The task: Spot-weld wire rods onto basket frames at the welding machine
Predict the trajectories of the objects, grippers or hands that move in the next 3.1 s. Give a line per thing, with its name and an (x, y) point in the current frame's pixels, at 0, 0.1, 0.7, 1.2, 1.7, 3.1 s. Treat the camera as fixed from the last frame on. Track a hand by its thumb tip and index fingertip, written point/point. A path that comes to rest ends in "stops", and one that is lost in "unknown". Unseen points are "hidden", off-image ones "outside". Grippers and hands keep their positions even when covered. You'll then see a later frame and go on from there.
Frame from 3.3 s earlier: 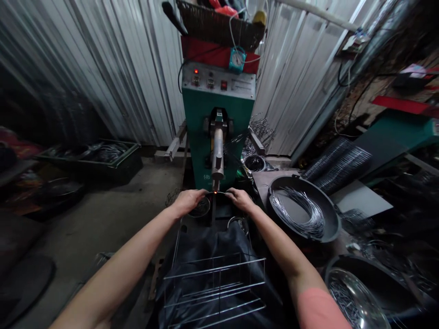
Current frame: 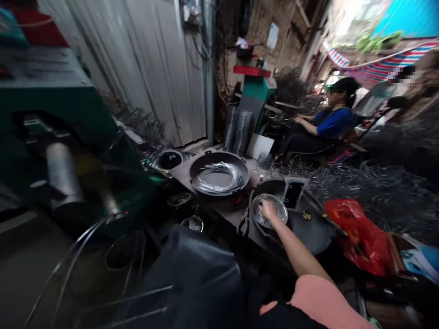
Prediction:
wire basket frame with hoops: hidden hidden hidden (78, 326) (66, 322) (75, 287)
short wire rod: hidden hidden hidden (187, 225) (108, 239) (110, 222)
right hand: (256, 209)/(255, 207) (261, 214)/(261, 213) (261, 215)/(264, 216) (190, 222)/(193, 225) (107, 237)/(120, 244) (106, 222)/(114, 227)

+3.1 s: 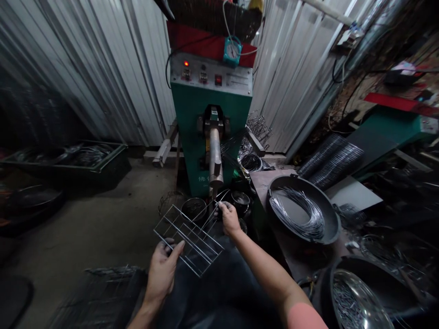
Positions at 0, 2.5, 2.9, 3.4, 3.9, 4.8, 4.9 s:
wire basket frame with hoops: (190, 238) hidden hidden hidden (191, 260) (184, 247) (184, 246)
short wire rod: hidden hidden hidden hidden (239, 229) (222, 216) (221, 215)
right hand: (218, 202)/(218, 207) (342, 276)/(341, 273) (343, 283)/(343, 289) unknown

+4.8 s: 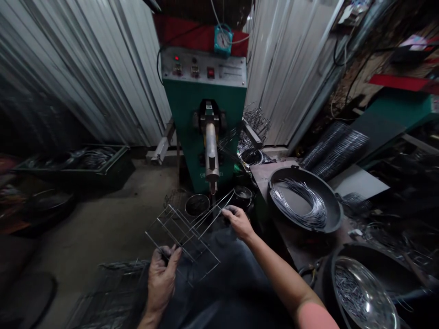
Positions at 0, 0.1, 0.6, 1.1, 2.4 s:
wire basket frame with hoops: (185, 239) (186, 239) (187, 235) (187, 228) (187, 227)
short wire rod: (221, 209) (220, 208) (217, 203) (218, 198) hidden
left hand: (179, 248)/(170, 254) (178, 248)/(171, 253) (179, 240)/(172, 243) (181, 230)/(173, 234) (181, 226)/(172, 232)
right hand: (221, 209)/(224, 217) (221, 209)/(223, 216) (219, 204)/(220, 211) (218, 197)/(218, 203) (224, 194)/(223, 191)

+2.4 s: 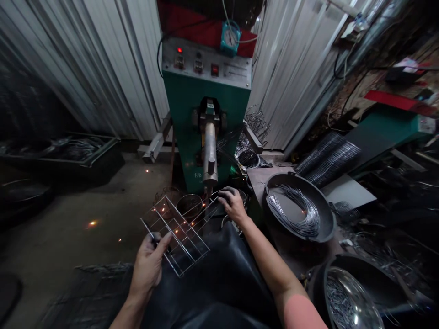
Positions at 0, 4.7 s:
wire basket frame with hoops: (178, 233) outside
left hand: (171, 233)/(161, 237) outside
right hand: (220, 198)/(219, 195) (205, 240)/(208, 232)

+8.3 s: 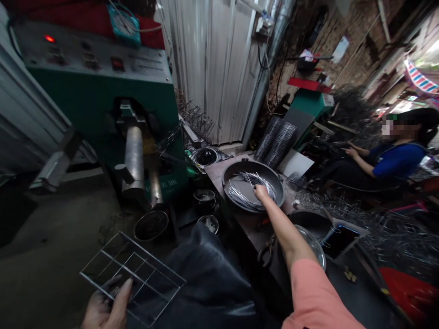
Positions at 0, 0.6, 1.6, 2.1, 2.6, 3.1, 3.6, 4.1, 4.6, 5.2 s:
rectangular wire grid frame: (133, 277) (133, 283) (123, 246) (133, 236) (136, 233) (138, 232) (138, 232) (142, 229) (143, 227) (140, 222)
pair of curved wire rods: (252, 182) hidden (173, 217) (173, 210) (174, 209) (176, 208) (176, 207) (176, 202) (168, 204) (164, 201)
left hand: (133, 281)/(127, 282) (131, 286)/(127, 286) (114, 239)/(113, 233) (126, 227)/(127, 221) (130, 223)/(130, 219) (132, 220)/(132, 215) (132, 219)/(133, 215) (134, 218)/(132, 214) (132, 219)/(129, 216) (130, 214)/(127, 213)
right hand: (254, 190)/(254, 189) (267, 166)/(268, 164) (185, 205)/(185, 204) (183, 199)/(182, 200) (185, 197)/(185, 199) (185, 195)/(185, 197) (189, 194)/(188, 195) (189, 203)/(189, 203) (172, 206)/(172, 206) (168, 202)/(169, 202)

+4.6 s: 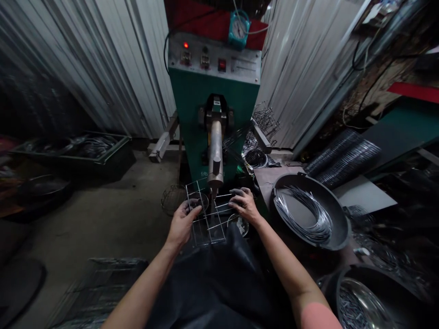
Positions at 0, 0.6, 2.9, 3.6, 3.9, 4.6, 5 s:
rectangular wire grid frame: (205, 215) (204, 209) (141, 278) (172, 323) (177, 309) (174, 280) (170, 287)
pair of curved wire rods: (228, 201) (225, 197) hidden (216, 197) (230, 207) (229, 222) (232, 233)
left hand: (203, 206)/(198, 201) (201, 201)/(197, 198) (100, 269)/(106, 271) (156, 304)/(154, 301) (161, 293)/(167, 287) (187, 302)/(170, 289) (170, 299)/(156, 297)

